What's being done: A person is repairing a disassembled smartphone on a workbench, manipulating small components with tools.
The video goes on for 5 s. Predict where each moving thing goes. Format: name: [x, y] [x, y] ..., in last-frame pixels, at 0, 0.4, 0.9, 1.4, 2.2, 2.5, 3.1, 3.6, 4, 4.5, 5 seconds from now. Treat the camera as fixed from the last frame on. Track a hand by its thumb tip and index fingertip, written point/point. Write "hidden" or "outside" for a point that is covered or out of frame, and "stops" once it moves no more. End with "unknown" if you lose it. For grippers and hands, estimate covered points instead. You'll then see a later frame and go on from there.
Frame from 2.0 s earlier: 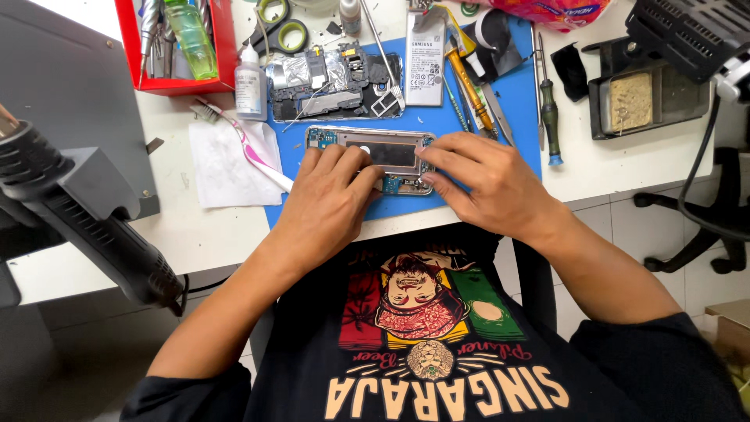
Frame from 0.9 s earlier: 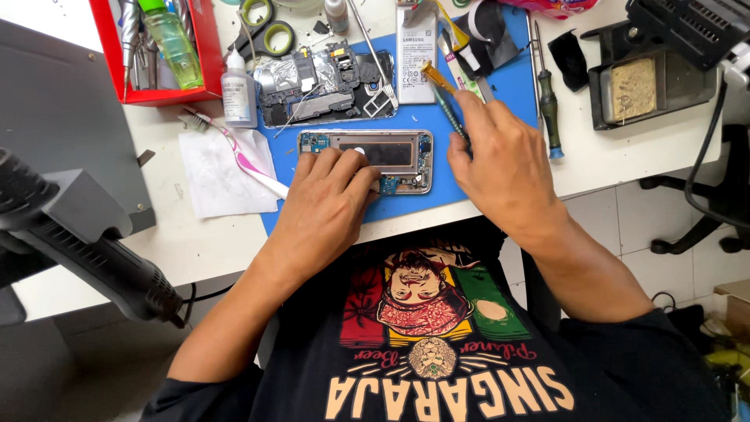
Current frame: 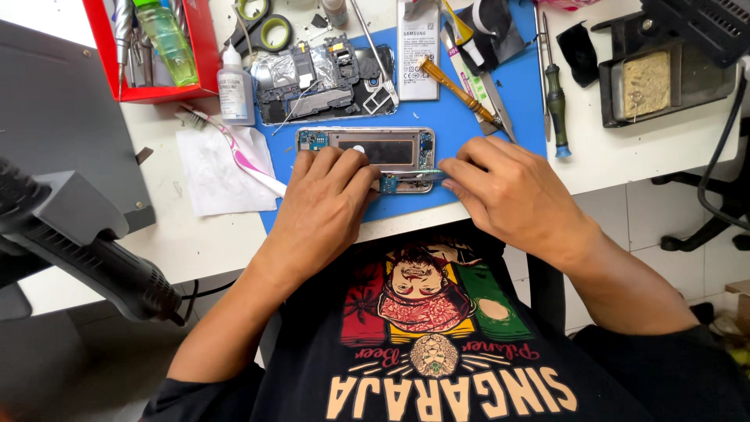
opened smartphone frame with blue circuit board: [367, 161] [366, 161] [366, 160] [365, 160] [366, 161] [367, 160] [367, 160] [365, 159] [365, 162] [361, 158] [350, 162]
green-handled tweezers: [422, 175] [418, 172] [420, 174] [420, 175] [432, 184] [423, 197] [427, 183] [426, 177] [426, 171] [389, 199] [356, 165]
left hand: [372, 187]/[377, 176] [372, 186]/[376, 177] [372, 185]/[376, 178] [371, 186]/[376, 178] [376, 185]/[379, 180] [373, 182]/[380, 179] [378, 195]/[391, 192] [386, 200]/[387, 191] [378, 203]/[386, 194] [352, 207]/[341, 185] [340, 200]/[326, 180]
right hand: [448, 178]/[444, 172] [439, 174]/[439, 172] [441, 174]/[441, 177] [441, 176]/[443, 179] [442, 188]/[437, 175] [437, 199]/[433, 190] [440, 183]/[438, 184] [449, 176]/[447, 175] [445, 174]/[437, 164] [392, 189]/[380, 180] [358, 161]/[326, 155]

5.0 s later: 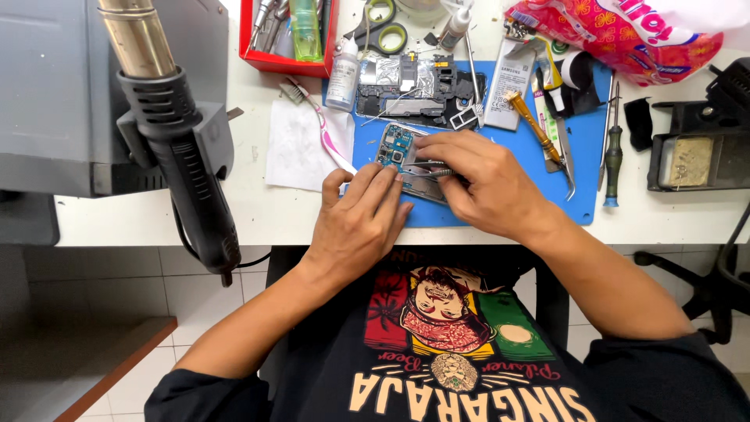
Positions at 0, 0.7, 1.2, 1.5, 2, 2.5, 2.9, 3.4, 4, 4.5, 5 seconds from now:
green-handled tweezers: [436, 170] [487, 175] [473, 209] [471, 214] [469, 220] [462, 226] [459, 232] [458, 232] [450, 230] [462, 229] [472, 229]
left hand: [410, 200]/[401, 178] [417, 201]/[420, 178] [437, 219]/[440, 195] [433, 217]/[438, 195] [432, 217]/[438, 195] [427, 214]/[434, 189] [418, 205]/[429, 189] [414, 202]/[430, 190] [408, 194]/[429, 189] [415, 188]/[430, 189] [422, 190]/[436, 194]
right hand: [439, 168]/[414, 154] [478, 174]/[467, 171] [473, 202]/[462, 198] [478, 205]/[462, 199] [476, 206]/[460, 198] [472, 209]/[460, 199] [474, 215]/[460, 199] [471, 214]/[458, 197] [471, 211]/[461, 199] [471, 203]/[462, 192] [485, 200]/[468, 191]

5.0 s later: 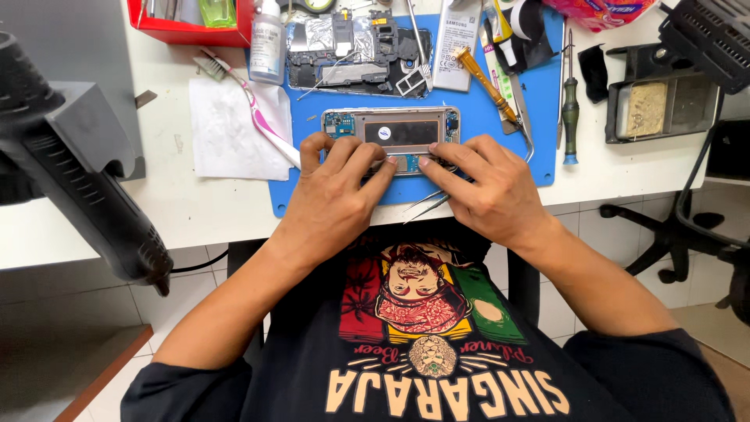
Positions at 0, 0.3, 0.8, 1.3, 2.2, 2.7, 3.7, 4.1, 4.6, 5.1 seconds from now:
green-handled tweezers: [431, 203] [432, 200] [441, 199] [450, 175] [477, 112] [473, 112] [469, 100] stops
thin white antenna cable: [325, 77] [325, 77] [325, 77] [325, 77] [327, 63] [392, 88] [424, 140] stops
left hand: [374, 165]/[390, 168] [383, 165]/[392, 157] [387, 164]/[394, 157] [388, 170]/[393, 154] [328, 83]/[326, 83] [371, 91]/[370, 96] [402, 140]/[406, 144] [397, 146]/[403, 149] [390, 145]/[398, 148] [397, 143]/[401, 147]
right hand: [442, 170]/[425, 162] [446, 169]/[421, 160] [434, 169]/[428, 161] [439, 163]/[433, 149] [468, 127]/[480, 101] [468, 135]/[481, 102] [481, 133]/[478, 126] [479, 137]/[476, 131] [472, 147]/[474, 129] [471, 144]/[471, 124]

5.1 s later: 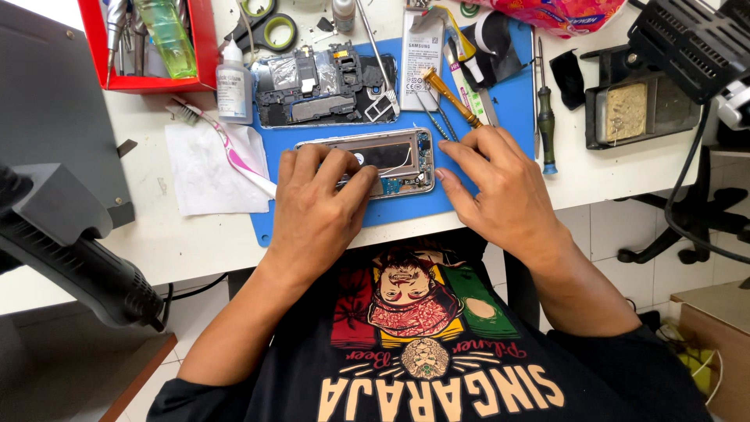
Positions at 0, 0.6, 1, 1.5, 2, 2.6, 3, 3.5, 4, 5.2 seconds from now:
thin white antenna cable: [393, 168] [395, 163] [403, 169] [390, 168] [407, 157] [406, 157] [405, 159] [406, 164] [413, 171] [412, 169]
left hand: [367, 170]/[371, 175] [371, 167]/[373, 169] [388, 173]/[387, 175] [366, 190]/[359, 159] [309, 166]/[308, 148] [328, 174]/[336, 158] [358, 188]/[361, 180] [360, 190]/[365, 182] [400, 183]/[400, 179] [396, 169]/[410, 159]
right hand: [441, 165]/[439, 146] [440, 158]/[438, 144] [418, 166]/[411, 156] [430, 158]/[428, 160] [443, 149]/[439, 152] [444, 150]/[440, 153] [446, 143]/[442, 152] [447, 142]/[446, 154] [434, 154]/[431, 165] [426, 157]/[427, 163]

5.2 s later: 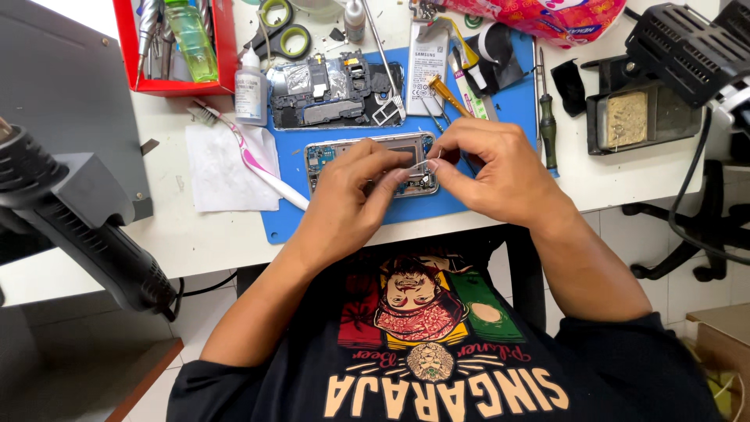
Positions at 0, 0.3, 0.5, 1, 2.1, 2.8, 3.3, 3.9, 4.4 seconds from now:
thin white antenna cable: [417, 168] [421, 158] [406, 146] [408, 174] [427, 170] [418, 166] [417, 157] stops
left hand: [402, 167]/[416, 158] [416, 163]/[423, 154] [421, 159]/[427, 144] [408, 171]/[416, 174] [426, 185]/[423, 181] [412, 177]/[406, 186] [407, 171]/[401, 186] stops
right hand: [431, 157]/[432, 162] [436, 148]/[430, 133] [406, 207]/[418, 185] [434, 165]/[433, 171] [436, 155]/[434, 158] [439, 150]/[433, 133] [439, 150]/[439, 135] [436, 155]/[434, 141] [436, 152]/[433, 142]

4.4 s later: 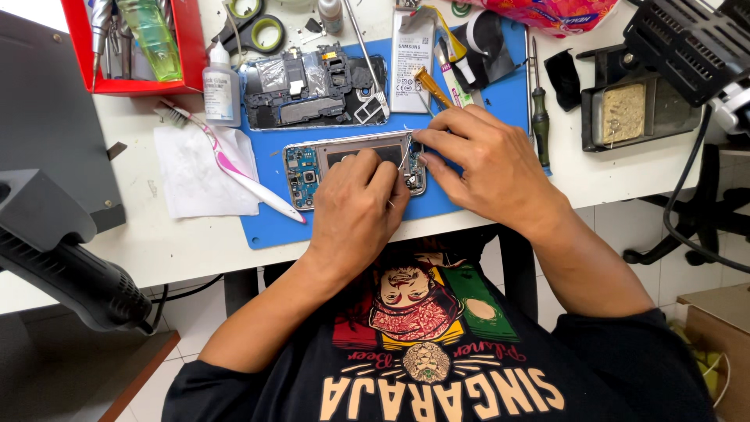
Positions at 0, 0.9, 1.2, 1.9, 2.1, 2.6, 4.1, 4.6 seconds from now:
left hand: [391, 172]/[386, 190] [392, 172]/[385, 187] [391, 172]/[385, 187] [394, 174]/[387, 187] [395, 173]/[386, 185] [392, 175]/[386, 188] [402, 176]/[405, 176] [407, 179]/[402, 180]

